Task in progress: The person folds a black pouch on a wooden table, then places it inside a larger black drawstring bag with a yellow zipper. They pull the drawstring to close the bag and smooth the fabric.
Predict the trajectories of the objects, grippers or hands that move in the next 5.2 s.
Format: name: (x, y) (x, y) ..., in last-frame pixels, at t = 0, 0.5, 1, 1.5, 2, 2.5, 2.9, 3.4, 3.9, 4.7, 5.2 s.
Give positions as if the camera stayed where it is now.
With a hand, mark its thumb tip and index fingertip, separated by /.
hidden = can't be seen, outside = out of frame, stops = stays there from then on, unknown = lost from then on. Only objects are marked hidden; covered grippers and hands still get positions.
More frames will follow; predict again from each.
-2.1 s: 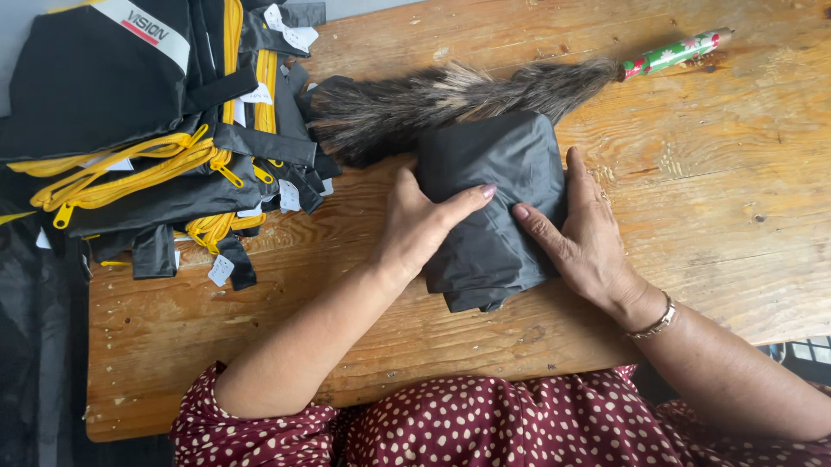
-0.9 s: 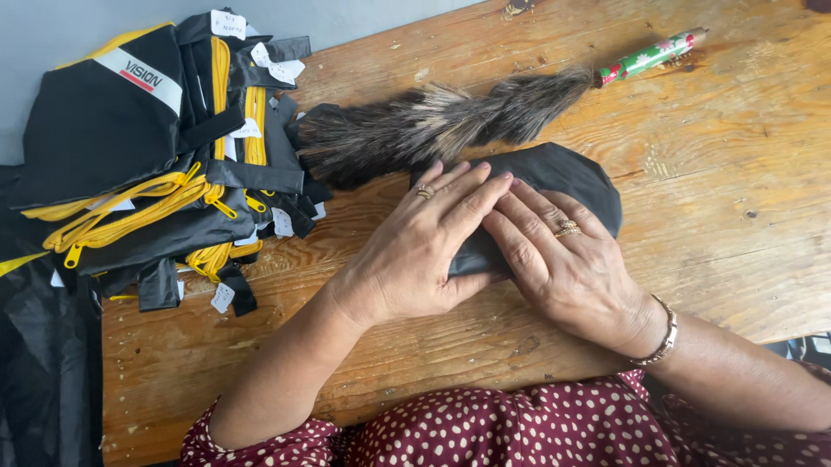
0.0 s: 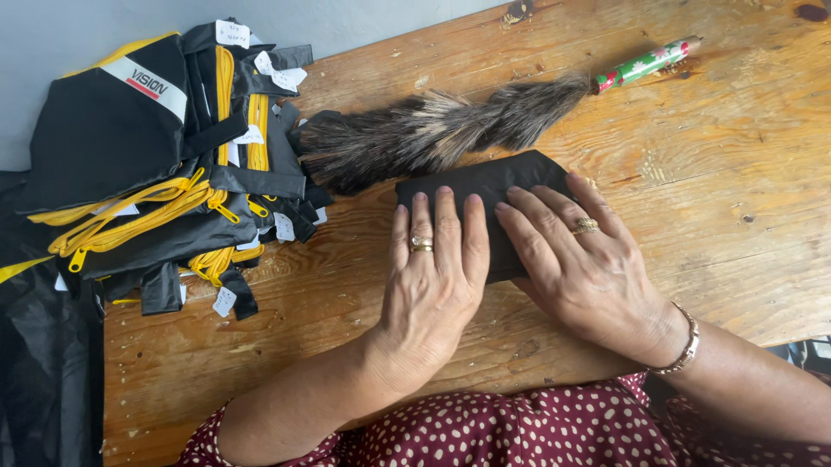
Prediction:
folded black fabric bundle: (491, 218) (491, 225) (489, 233) (487, 234) (485, 240) stops
left hand: (467, 244)/(477, 201) (481, 267)/(494, 236) (485, 271)/(488, 244) (480, 257)/(494, 241) (479, 265)/(494, 244) (500, 276)/(497, 249) (499, 278)/(501, 253) (490, 271)/(501, 248) (491, 271)/(503, 248) (491, 270)/(502, 246) (481, 274)/(500, 231)
right hand: (513, 254)/(500, 208) (553, 274)/(530, 240) (553, 281)/(528, 252) (558, 272)/(535, 233) (552, 296)/(528, 245) (497, 291)/(489, 207) (501, 294)/(492, 211) (522, 250)/(509, 194) (522, 253)/(509, 196) (521, 252)/(505, 197) (513, 305)/(513, 209)

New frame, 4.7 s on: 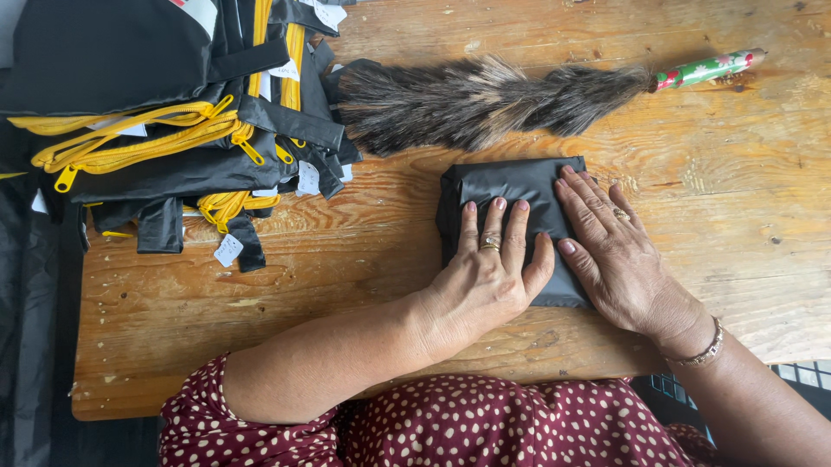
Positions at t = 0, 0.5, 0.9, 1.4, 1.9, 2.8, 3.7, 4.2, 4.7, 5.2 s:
folded black fabric bundle: (518, 232) (527, 226) (577, 261) (551, 228) (552, 227) (566, 242) (562, 218) (562, 214) (567, 221) (557, 224)
left hand: (528, 259)/(543, 236) (516, 261)/(546, 219) (514, 285)/(577, 200) (525, 230)/(500, 163) (520, 196)/(494, 181) (501, 276)/(527, 182) (539, 269)/(495, 160) (538, 264)/(496, 159) (539, 267)/(496, 163) (544, 266)/(501, 166)
right hand: (563, 245)/(557, 185) (555, 297)/(573, 198) (600, 287)/(625, 205) (587, 155)/(577, 150) (564, 159)/(581, 162) (600, 278)/(619, 145) (627, 261)/(672, 202) (618, 240)/(623, 197) (634, 250)/(662, 190) (642, 239)/(648, 225)

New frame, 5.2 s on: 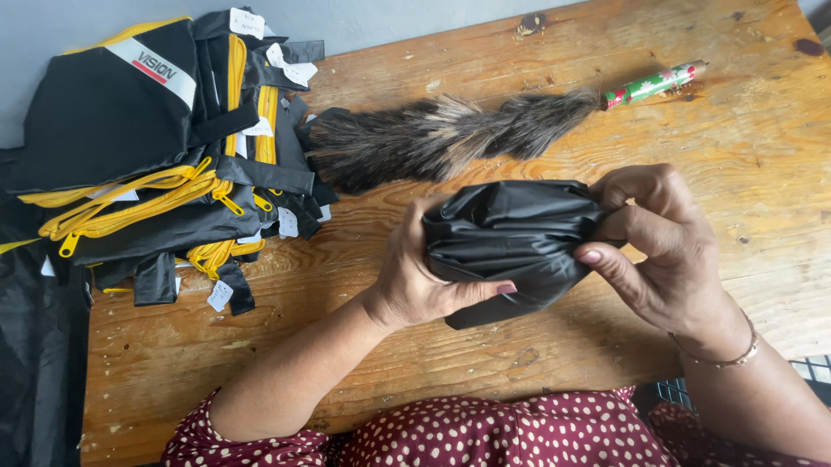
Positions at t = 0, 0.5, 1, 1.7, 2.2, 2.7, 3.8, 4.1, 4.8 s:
folded black fabric bundle: (509, 246) (533, 268) (524, 272) (492, 281) (488, 258) (496, 260) (452, 299) (409, 307) (413, 302)
black VISION bag with yellow zipper: (109, 104) (109, 104) (109, 104) (109, 104) (109, 104) (109, 104) (109, 104) (109, 104) (89, 110)
left hand: (503, 287)/(453, 197) (515, 316)/(474, 225) (520, 324)/(481, 237) (495, 243)/(479, 213) (481, 224)/(426, 163) (462, 209)/(445, 202) (195, 146)/(221, 150) (215, 104)/(185, 123) (166, 97)/(185, 100)
right hand: (585, 255)/(593, 241) (541, 321)/(558, 219) (534, 326)/(526, 268) (504, 206)/(510, 208) (481, 329)/(494, 242) (486, 338)/(482, 259) (450, 340)/(439, 264) (420, 345)/(388, 270) (427, 346)/(395, 272)

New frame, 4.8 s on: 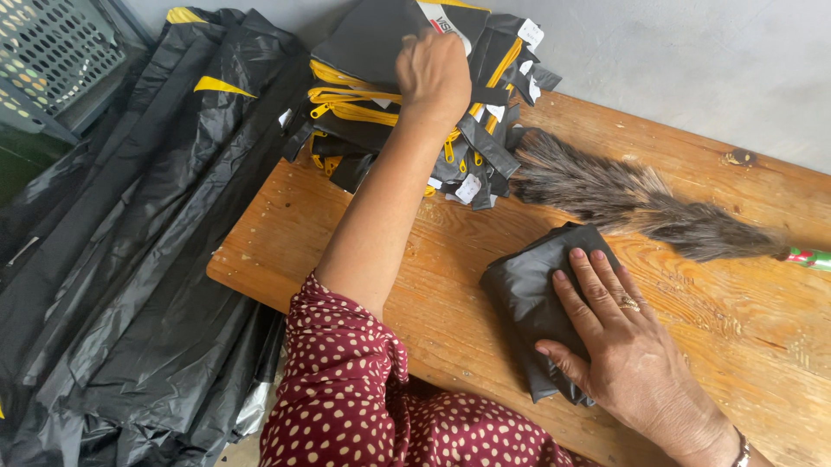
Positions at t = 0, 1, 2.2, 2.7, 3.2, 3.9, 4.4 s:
folded black fabric bundle: (556, 309) (636, 366) (666, 374) (659, 369) (648, 368) stops
black VISION bag with yellow zipper: (390, 36) (656, 222) (592, 209) (591, 203) (595, 212) (602, 207) (619, 215)
left hand: (442, 57)/(450, 65) (593, 176)/(610, 199) (606, 290)/(604, 281) (606, 295)/(602, 274) (609, 273)/(614, 277) (640, 286)/(639, 270) (635, 293)/(631, 306)
right hand: (542, 351)/(558, 276) (603, 382)/(645, 323) (616, 453)/(683, 364) (610, 450)/(677, 370) (596, 450)/(641, 380) (599, 447)/(638, 377) (596, 436)/(628, 359)

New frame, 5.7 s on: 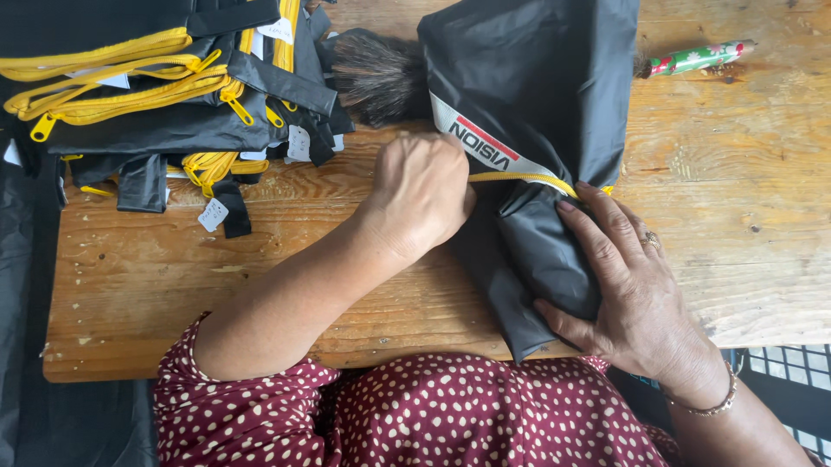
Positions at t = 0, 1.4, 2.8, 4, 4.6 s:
folded black fabric bundle: (539, 259) (579, 245) (581, 229) (622, 235) (639, 238)
black VISION bag with yellow zipper: (532, 88) (564, 86) (576, 39) (550, 81) (556, 91)
left hand: (460, 183)/(445, 167) (496, 195)/(493, 180) (527, 174)/(540, 168) (509, 195)/(503, 204) (542, 241)/(533, 252)
right hand: (539, 305)/(563, 206) (568, 289)/(621, 195) (554, 251)/(634, 178) (539, 251)/(552, 193) (580, 225)/(590, 198)

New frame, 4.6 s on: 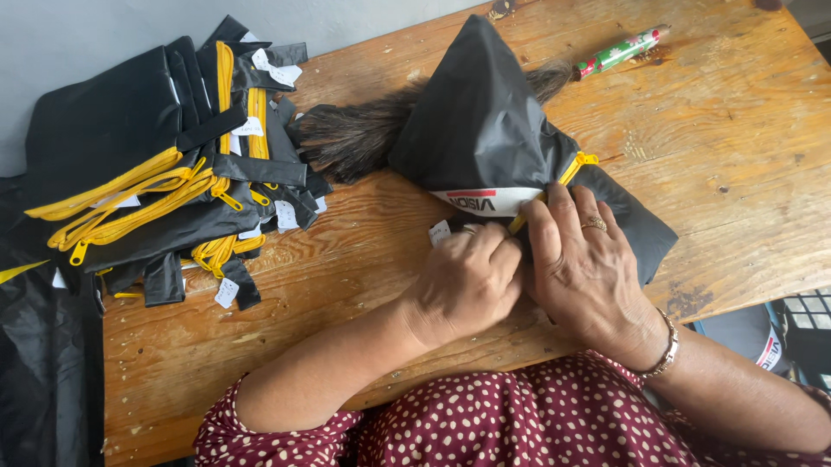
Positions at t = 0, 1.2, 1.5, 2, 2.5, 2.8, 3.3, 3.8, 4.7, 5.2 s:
folded black fabric bundle: (584, 231) (515, 208) (505, 210) (474, 199) (478, 179) (480, 175) (480, 189) (495, 203) (487, 193) (478, 192)
black VISION bag with yellow zipper: (478, 125) (499, 62) (508, 67) (505, 53) (501, 36) (505, 35) (493, 49) (502, 75) (490, 75) (489, 72)
left hand: (506, 253)/(501, 264) (481, 213)/(436, 123) (475, 241)/(444, 131) (446, 200)/(423, 127) (477, 236)/(386, 117) (461, 205)/(427, 129) (472, 222)/(423, 115) (483, 211)/(466, 174) (467, 226)/(414, 148) (458, 211)/(409, 163)
right hand: (532, 231)/(533, 206) (543, 179)/(554, 64) (542, 186)/(525, 134) (525, 169)/(527, 127) (518, 141)/(516, 96) (534, 146)/(522, 100) (540, 167)/(521, 146) (551, 182)/(527, 159) (508, 219)/(505, 134) (509, 222)/(507, 143)

